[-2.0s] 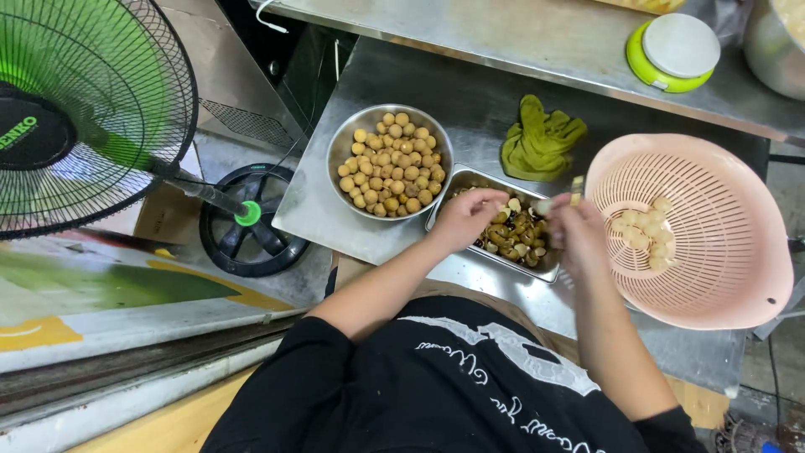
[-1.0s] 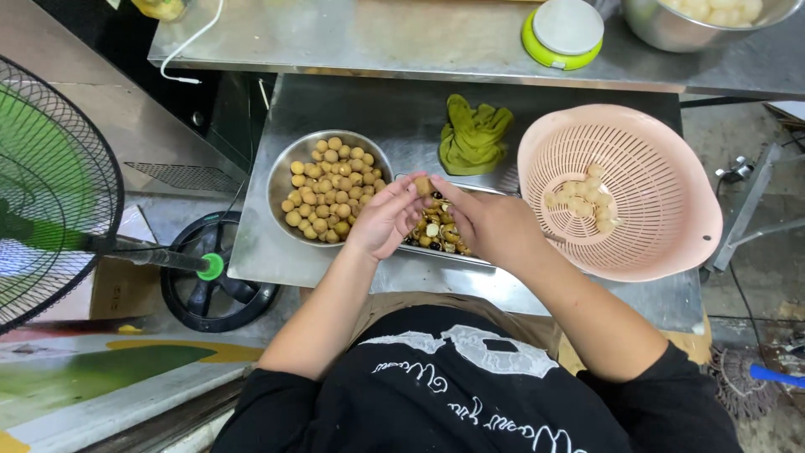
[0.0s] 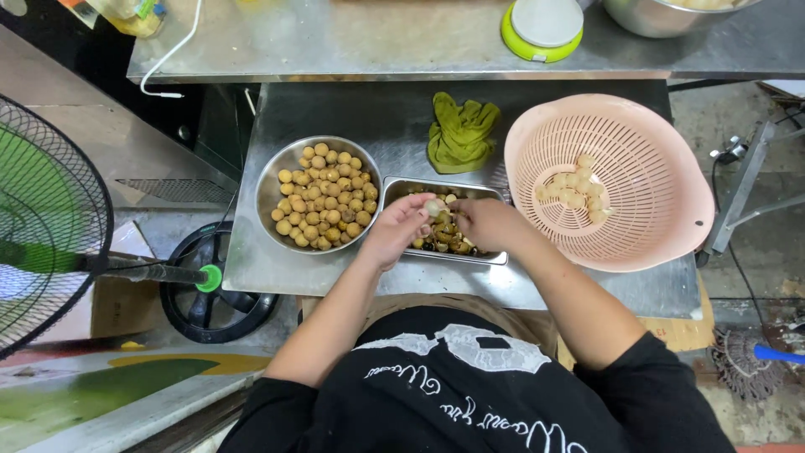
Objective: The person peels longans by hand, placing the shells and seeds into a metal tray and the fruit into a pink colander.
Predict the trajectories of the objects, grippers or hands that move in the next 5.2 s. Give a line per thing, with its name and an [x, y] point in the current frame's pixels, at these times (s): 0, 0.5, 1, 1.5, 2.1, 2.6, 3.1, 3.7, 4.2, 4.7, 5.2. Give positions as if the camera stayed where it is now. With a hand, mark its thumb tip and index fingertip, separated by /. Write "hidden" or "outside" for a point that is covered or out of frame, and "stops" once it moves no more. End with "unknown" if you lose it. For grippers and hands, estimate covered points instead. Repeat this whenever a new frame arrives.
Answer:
small thin metal knife: [453, 213] [441, 203] [436, 209] [528, 228] [439, 231] [441, 220] [443, 209] [445, 213] [451, 211] [457, 208] [440, 202]
longan fruit: [434, 208] [426, 194] [427, 206] [425, 211] [424, 222] [426, 219] [430, 214] [435, 208] [571, 172] hidden hidden
longan fruit: hidden hidden hidden hidden hidden hidden hidden hidden hidden [337, 191] [419, 186]
left hand: [427, 214]/[435, 199] [424, 205]/[425, 185] [416, 202]/[427, 203] [414, 206]/[427, 211] [419, 199]/[426, 229] [425, 205]/[431, 221] [436, 219]/[438, 207] [431, 211]/[432, 200] [307, 210]/[307, 205] [334, 204]/[336, 181] [411, 195]/[422, 172]
right hand: [459, 220]/[452, 206] [449, 213]/[444, 209] [444, 218]/[452, 217] [446, 223]/[444, 216] [434, 228]/[432, 241] [447, 229]/[452, 235] [444, 216]/[446, 209] [439, 220]/[438, 196] [545, 179]/[563, 161] [464, 220]/[454, 207] [449, 214]/[426, 174]

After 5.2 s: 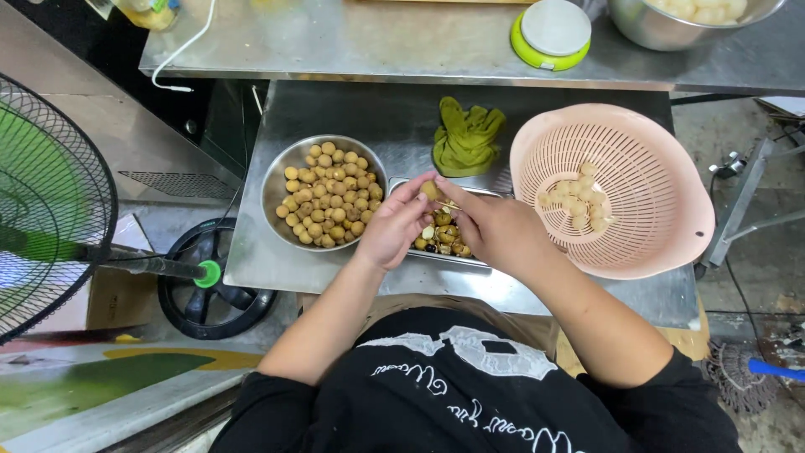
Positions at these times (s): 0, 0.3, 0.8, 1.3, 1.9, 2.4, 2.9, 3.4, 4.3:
small thin metal knife: [450, 206] [451, 208] [568, 234] [535, 245] [483, 225] [448, 211] [443, 215] [540, 237] [457, 221]
longan fruit: [429, 190] [431, 192] [430, 195] [428, 196] [438, 233] [432, 196] [430, 209] [431, 215] [425, 213]
left hand: [420, 198]/[432, 176] [425, 197]/[435, 181] [425, 200]/[433, 187] [427, 200]/[436, 188] [431, 228]/[442, 222] [428, 207]/[432, 187] [422, 208]/[430, 204] [414, 206]/[432, 209] [419, 197]/[421, 229]
right hand: [458, 219]/[438, 178] [463, 219]/[441, 183] [460, 222]/[437, 190] [455, 216]/[435, 186] [459, 203]/[451, 189] [459, 219]/[453, 215] [447, 225]/[454, 218] [451, 226]/[454, 218] [455, 222]/[448, 228]

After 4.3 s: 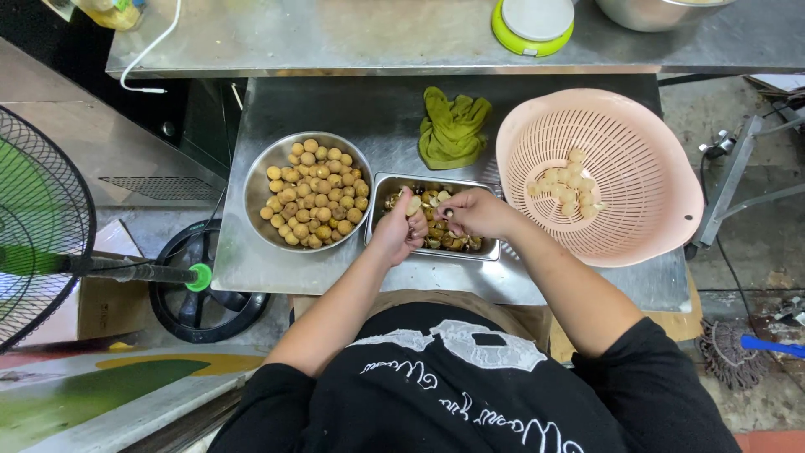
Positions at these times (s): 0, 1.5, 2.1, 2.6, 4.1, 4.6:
small thin metal knife: [445, 211] [452, 202] [468, 202] [582, 184] [554, 212] [513, 233]
longan fruit: [413, 205] [434, 206] [451, 215] [574, 187] hidden hidden
left hand: [406, 189]/[409, 222] [434, 211]/[436, 196] [442, 218]/[433, 206] [267, 175]/[267, 167] [404, 188]/[421, 194] [399, 183]/[414, 201]
right hand: [444, 212]/[437, 220] [442, 218]/[435, 197] [456, 216]/[455, 207] [563, 203]/[579, 179] [445, 219]/[412, 188] [432, 211]/[408, 182]

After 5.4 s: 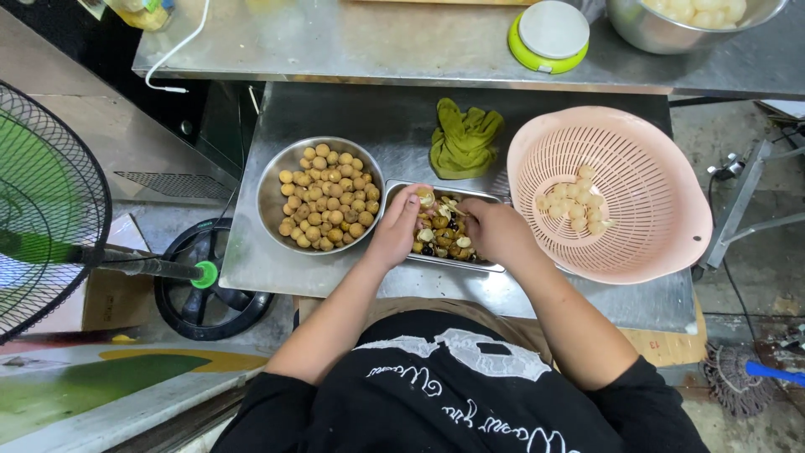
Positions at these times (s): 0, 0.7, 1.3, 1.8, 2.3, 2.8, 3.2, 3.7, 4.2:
small thin metal knife: [458, 211] [441, 210] [430, 215] [443, 223] [531, 234] [535, 255] [538, 244] [538, 247] [445, 222]
longan fruit: [425, 196] [425, 198] [419, 209] [423, 221] [427, 233] [430, 215] [429, 225] stops
left hand: [415, 198]/[431, 192] [422, 202]/[431, 192] [407, 200]/[419, 204] [426, 214]/[430, 213] [434, 206]/[433, 237] [417, 206]/[432, 216] [422, 200]/[431, 223] [419, 207]/[427, 228] [432, 222]/[425, 228]
right hand: [464, 221]/[459, 207] [447, 221]/[440, 209] [441, 229]/[444, 225] [447, 231]/[448, 229] [444, 238]/[443, 227] [443, 231]/[444, 223] [447, 235]/[451, 227] [449, 234]/[446, 218] [451, 234]/[453, 236]

